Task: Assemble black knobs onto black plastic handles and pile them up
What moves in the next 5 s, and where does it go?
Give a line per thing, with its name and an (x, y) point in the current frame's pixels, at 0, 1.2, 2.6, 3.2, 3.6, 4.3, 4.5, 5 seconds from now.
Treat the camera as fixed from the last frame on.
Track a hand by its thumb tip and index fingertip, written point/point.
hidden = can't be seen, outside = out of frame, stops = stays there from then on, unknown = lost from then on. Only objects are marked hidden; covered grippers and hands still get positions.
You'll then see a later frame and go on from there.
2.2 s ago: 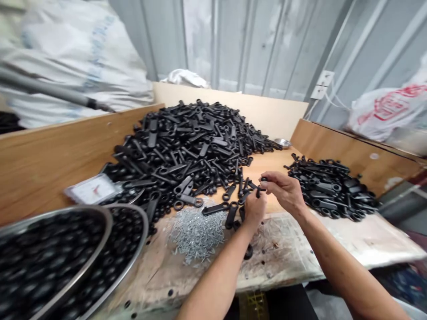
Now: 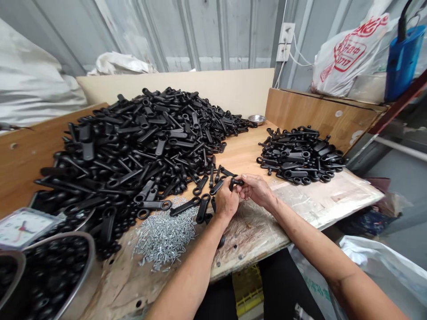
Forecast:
black plastic handle: (232, 184) (275, 155) hidden hidden hidden hidden hidden hidden
black plastic handle: (217, 187) hidden hidden hidden (215, 177) (225, 178) stops
round black knob: hidden hidden hidden outside (169, 169) (236, 174) stops
left hand: (235, 186)/(235, 180) (243, 193)/(243, 189) unknown
right hand: (243, 176)/(236, 181) (269, 159)/(269, 158) (57, 263)/(57, 262) outside (167, 168)/(172, 163) (235, 179)/(234, 174) (234, 179)/(232, 174) (237, 175)/(232, 174)

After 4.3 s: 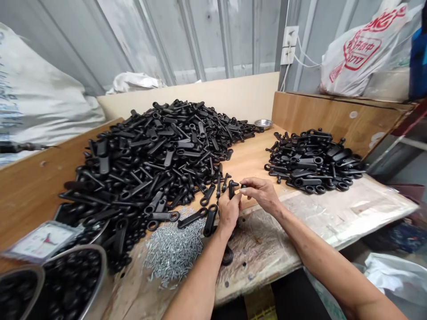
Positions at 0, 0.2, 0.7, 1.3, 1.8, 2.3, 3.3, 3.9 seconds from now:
black plastic handle: (232, 189) (232, 190) (232, 190) (235, 191) (237, 193) (262, 205) (280, 162) hidden
left hand: (239, 193)/(240, 193) (239, 193)/(241, 193) (236, 194)/(239, 189) (236, 198)/(236, 189) (242, 203)/(245, 195) (251, 211)/(254, 202) (256, 207)/(250, 189) (257, 211)/(258, 211)
right hand: (242, 191)/(241, 185) (241, 191)/(238, 186) (244, 187)/(238, 185) (244, 187)/(242, 192) (245, 186)/(244, 189) (266, 166)/(259, 157) (290, 157)/(288, 160) (266, 173)/(265, 171)

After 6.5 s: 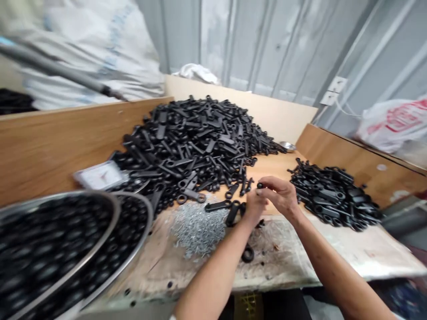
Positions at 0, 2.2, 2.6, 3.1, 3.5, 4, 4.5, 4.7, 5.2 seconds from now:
black plastic handle: (260, 222) hidden (266, 194) (266, 196) (267, 198) (270, 198) (326, 161) hidden hidden
round black knob: (260, 186) hidden (280, 195) (282, 196) (283, 198) (283, 200) (334, 161) hidden hidden
right hand: (259, 191)/(258, 187) (284, 195)/(279, 193) (285, 196)/(278, 195) (285, 196)/(278, 194) (285, 197)/(280, 198) (285, 197)/(281, 199) (341, 162)/(339, 161) (338, 178)/(336, 177) (274, 199)/(270, 199)

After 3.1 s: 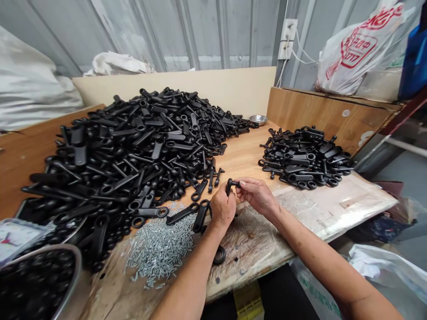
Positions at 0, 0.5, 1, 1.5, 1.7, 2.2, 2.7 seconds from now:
black plastic handle: (229, 187) (231, 188) (233, 189) (288, 125) hidden hidden hidden
black plastic handle: hidden hidden hidden hidden (213, 212) (213, 212) (226, 213)
round black knob: (239, 184) (241, 186) (243, 187) (296, 122) hidden hidden hidden
left hand: (229, 190)/(233, 186) (231, 194)/(232, 188) (235, 194)/(233, 186) (244, 194)/(235, 181) (245, 196)/(237, 180) (236, 194)/(241, 191) (201, 180)/(203, 175)
right hand: (241, 184)/(236, 183) (241, 185)/(238, 187) (244, 183)/(242, 186) (302, 122)/(301, 120) (303, 140)/(302, 139) (241, 186)/(238, 187) (230, 208)/(233, 209)

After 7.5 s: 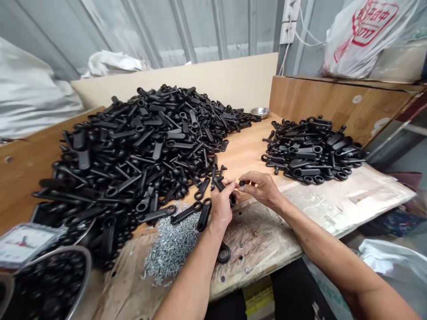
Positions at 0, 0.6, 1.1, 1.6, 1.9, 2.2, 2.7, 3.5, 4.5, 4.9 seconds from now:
black plastic handle: (232, 197) (232, 187) (233, 189) (234, 189) (236, 189) (253, 201) (273, 169) (309, 110) hidden hidden
black plastic handle: (223, 253) (223, 253) (223, 253) (223, 253) (223, 253) hidden hidden hidden (220, 253) (201, 306)
left hand: (235, 183)/(235, 184) (242, 191)/(242, 194) (247, 196)/(246, 204) (246, 200)/(247, 208) (241, 196)/(244, 193) (245, 205)/(246, 202) unknown
right hand: (240, 187)/(238, 185) (240, 188)/(239, 186) (240, 188)/(239, 190) (240, 189)/(238, 189) (241, 189)/(238, 186) (260, 161)/(250, 153) (247, 177)/(239, 172) (319, 110)/(322, 103) (225, 233)/(220, 228) (232, 231)/(235, 233)

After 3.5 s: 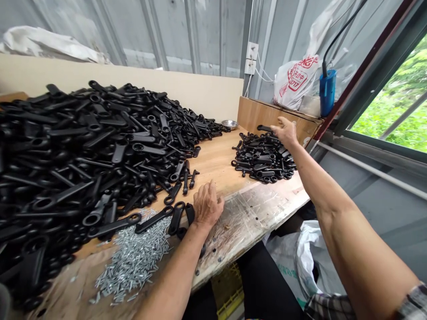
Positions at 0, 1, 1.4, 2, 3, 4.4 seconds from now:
black plastic handle: hidden (195, 249) (178, 297) outside outside outside
left hand: (219, 196)/(215, 183) (184, 183)/(186, 179) (210, 238)/(216, 232) outside outside/(97, 311) outside/(98, 308)
right hand: (271, 128)/(273, 124) (199, 231)/(195, 228) (206, 228)/(208, 230) outside (106, 234)/(105, 230) (161, 209)/(162, 211)

